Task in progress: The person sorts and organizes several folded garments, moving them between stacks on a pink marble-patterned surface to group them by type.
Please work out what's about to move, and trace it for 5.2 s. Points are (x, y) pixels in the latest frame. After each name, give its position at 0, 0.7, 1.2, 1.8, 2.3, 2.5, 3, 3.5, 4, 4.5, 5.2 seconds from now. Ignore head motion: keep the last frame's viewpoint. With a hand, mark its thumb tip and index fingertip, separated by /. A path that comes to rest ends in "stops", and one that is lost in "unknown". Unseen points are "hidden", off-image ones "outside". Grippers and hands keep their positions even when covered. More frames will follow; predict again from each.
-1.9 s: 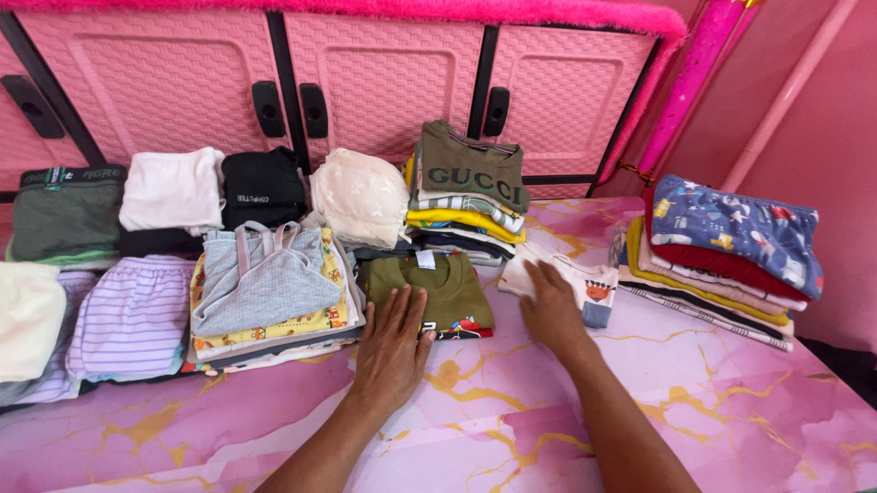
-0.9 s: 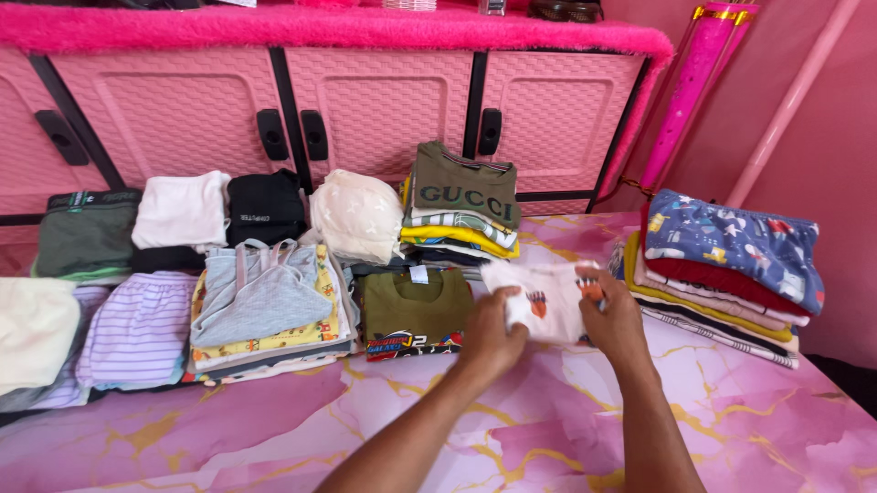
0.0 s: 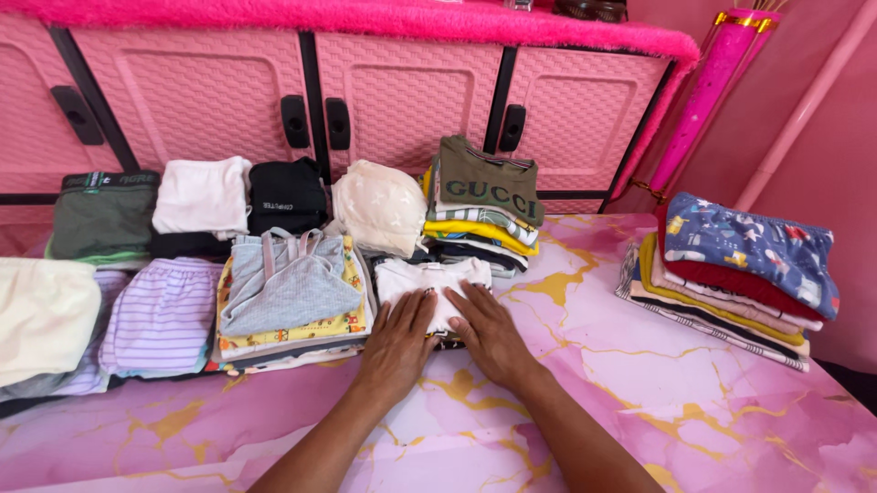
blue patterned shorts: (750, 249) (750, 249) (755, 242) (647, 350) (605, 363) (591, 355) (566, 320) (578, 315) (585, 290) (579, 254) (581, 237)
left hand: (437, 339)/(430, 292) (542, 355)/(550, 314) (605, 367)/(608, 345) (579, 326)/(569, 320) (578, 359)/(559, 321) (558, 350)/(543, 301) (545, 362)/(537, 313) (552, 368)/(545, 330) (559, 371)/(557, 329) (572, 355)/(558, 316) (578, 330)/(560, 295)
right hand: (454, 319)/(451, 286) (636, 281)/(651, 254) (726, 252)/(726, 240) (626, 365)/(621, 354) (643, 369)/(654, 335) (636, 352)/(633, 315) (568, 332)/(570, 301) (566, 334)/(562, 306) (570, 297)/(580, 276) (566, 262)/(563, 243) (568, 245)/(571, 224)

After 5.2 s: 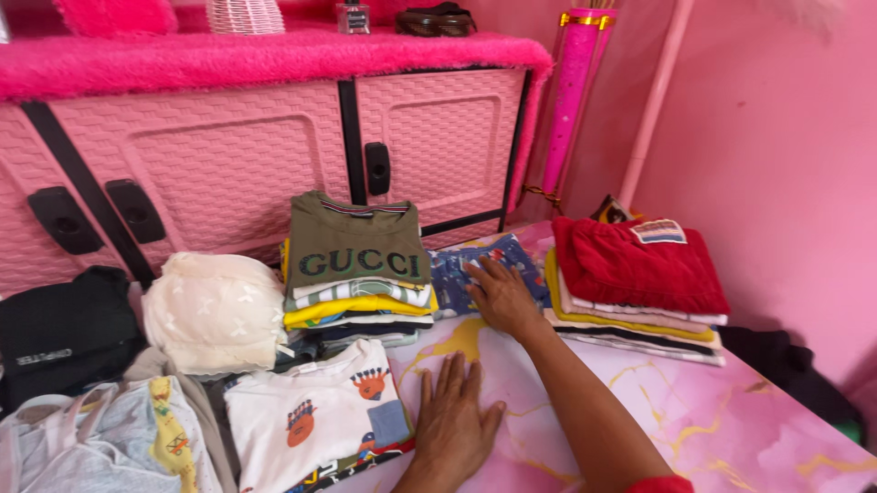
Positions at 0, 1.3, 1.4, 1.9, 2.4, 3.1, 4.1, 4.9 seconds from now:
blue patterned shorts: (482, 274) (516, 307) stops
red shorts with a patch: (637, 266) (560, 424) (557, 426) (524, 262) (498, 249) (528, 288) stops
white garment with black lettering: (637, 311) (637, 311) (637, 311) (637, 311) (637, 311) (683, 276) (541, 408) (491, 246)
left hand: (500, 406)/(471, 362) (495, 400)/(468, 366) (496, 402)/(463, 365) (482, 269)/(448, 214) (486, 306)/(461, 256) (539, 335)/(535, 315) (479, 388)/(473, 345) (477, 280)/(466, 240)
right hand: (470, 289)/(468, 263) (602, 407)/(622, 364) (600, 410)/(616, 366) (550, 263)/(551, 215) (519, 257)/(510, 240) (621, 295)/(615, 278) (583, 392)/(566, 354) (527, 250)/(515, 227)

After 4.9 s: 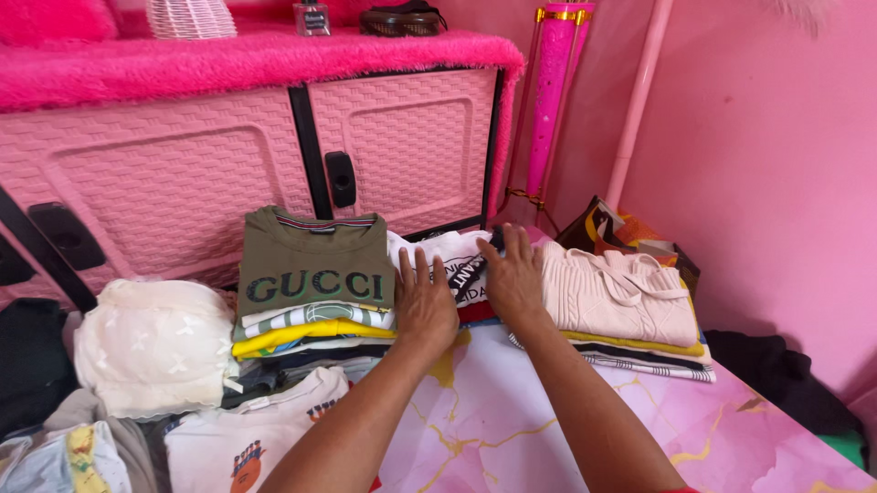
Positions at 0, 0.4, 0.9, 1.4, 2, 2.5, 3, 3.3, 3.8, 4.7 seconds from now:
white garment with black lettering: (449, 267) (452, 269) (478, 310) stops
pale pink ribbed shorts: (617, 294) (617, 294) (640, 306) (503, 419) (483, 315) (455, 254) (467, 285) stops
yellow shorts: (623, 342) (623, 342) (623, 342) (623, 342) (623, 342) (623, 342) (623, 342) (626, 310) (630, 331) (518, 433)
left hand: (446, 299)/(433, 256) (463, 306)/(448, 274) (528, 369)/(524, 354) (455, 395)/(457, 389) (443, 315)/(426, 280) (436, 290)/(433, 264) (484, 335)/(484, 301) (518, 388)/(517, 365) (484, 407)/(496, 403) (462, 418)/(435, 348)
right hand: (498, 265)/(485, 240) (491, 284)/(499, 251) (586, 316)/(589, 291) (546, 420)/(556, 386) (543, 304)/(540, 248) (492, 253)/(488, 224) (549, 331)/(552, 303) (571, 327)/(566, 322) (573, 332)/(573, 328) (571, 417)/(558, 376)

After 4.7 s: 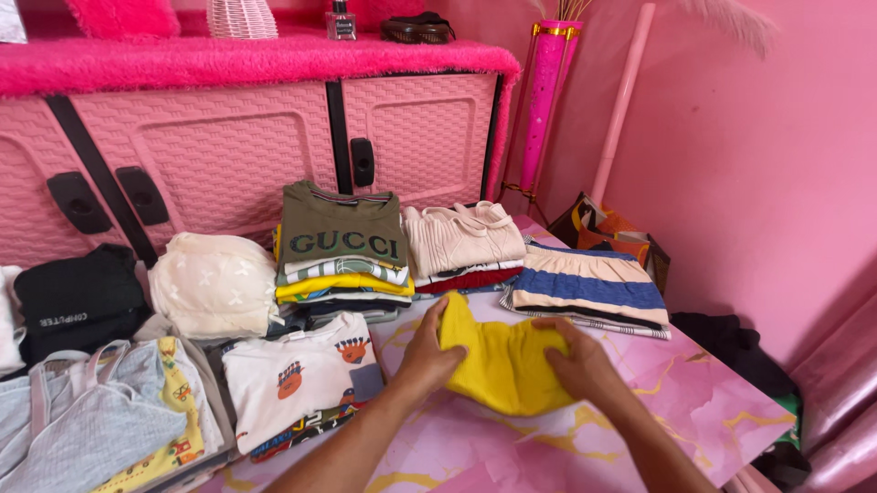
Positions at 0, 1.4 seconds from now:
yellow shorts: (507, 360) (467, 229)
left hand: (464, 350)/(442, 299) (496, 328)/(498, 315)
right hand: (549, 352)/(540, 321) (541, 303)/(538, 288)

